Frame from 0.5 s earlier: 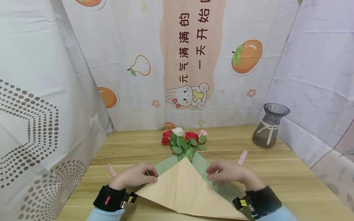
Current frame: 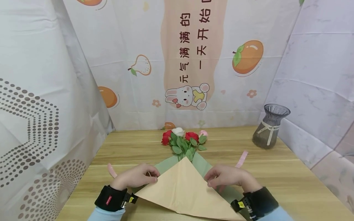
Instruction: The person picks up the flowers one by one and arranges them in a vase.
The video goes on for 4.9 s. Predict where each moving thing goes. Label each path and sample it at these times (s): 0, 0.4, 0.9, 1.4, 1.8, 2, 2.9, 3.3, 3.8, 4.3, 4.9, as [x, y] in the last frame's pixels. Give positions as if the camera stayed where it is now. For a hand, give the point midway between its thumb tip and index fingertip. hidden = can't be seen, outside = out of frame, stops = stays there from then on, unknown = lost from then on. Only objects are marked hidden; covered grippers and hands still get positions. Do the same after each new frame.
left hand: [161, 181] [161, 182] [157, 183] [158, 184] [158, 184] [158, 185] [156, 196] [156, 201] [158, 202] stops
right hand: [210, 184] [210, 182] [209, 179] [209, 178] [209, 177] [209, 176] [213, 188] [214, 195] [212, 201] stops

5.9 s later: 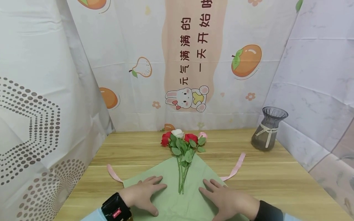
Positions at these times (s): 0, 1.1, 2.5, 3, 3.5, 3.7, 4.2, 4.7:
green and tan wrapping paper: [183, 195] [183, 194] [183, 187] [183, 185] [182, 183] stops
left hand: [166, 202] [167, 199] [169, 185] [169, 181] [170, 178] stops
right hand: [207, 208] [209, 204] [208, 186] [208, 182] [207, 178] stops

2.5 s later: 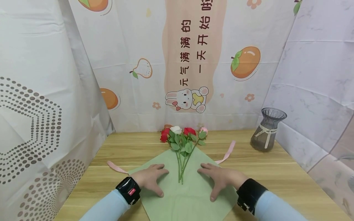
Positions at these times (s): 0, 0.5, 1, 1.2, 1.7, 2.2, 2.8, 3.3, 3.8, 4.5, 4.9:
left hand: [169, 185] [169, 182] [170, 178] [170, 176] [170, 176] [170, 177] [168, 178] [169, 170] [176, 154] [185, 150] [189, 149]
right hand: [207, 186] [207, 182] [206, 178] [206, 176] [206, 176] [206, 177] [205, 178] [204, 170] [210, 147] [241, 130] [262, 126]

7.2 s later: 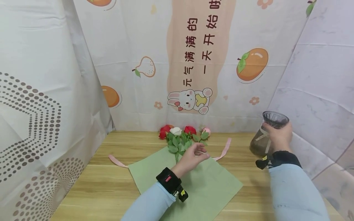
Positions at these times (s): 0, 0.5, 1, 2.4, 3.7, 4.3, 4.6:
gray glass vase with bow: [267, 135] [260, 129] [252, 132] [229, 151] [230, 154] stops
left hand: [211, 151] [209, 148] [204, 150] [187, 168] [183, 167] [178, 161] [175, 156]
right hand: [280, 121] [269, 115] [258, 117] [233, 137] [234, 144] [236, 146] [236, 146]

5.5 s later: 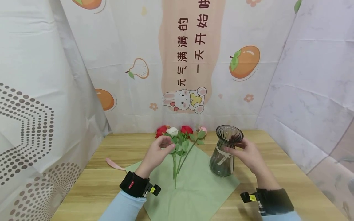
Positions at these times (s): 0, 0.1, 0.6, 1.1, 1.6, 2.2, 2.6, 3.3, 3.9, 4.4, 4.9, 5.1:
pink rose: [194, 144] [194, 144] [194, 144] [194, 144] [194, 144] [196, 141] [196, 141] [200, 147] [201, 149] [200, 147] [197, 143] [195, 142]
left hand: [176, 144] [177, 142] [178, 139] [188, 141] [198, 142] [198, 147] [198, 151] [209, 146] [202, 153] [203, 152] [199, 147] [198, 145]

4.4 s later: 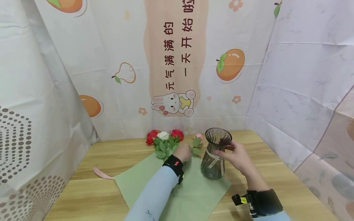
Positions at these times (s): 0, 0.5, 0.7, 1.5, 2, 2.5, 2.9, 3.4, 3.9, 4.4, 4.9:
pink rose: [191, 151] [187, 147] [185, 146] [175, 144] [172, 144] [171, 136] [171, 128] [170, 121] [166, 111] [166, 105] [162, 99]
left hand: [194, 155] [190, 151] [189, 149] [180, 145] [176, 145] [176, 135] [177, 128] [174, 118] [171, 110] [171, 103] [168, 97]

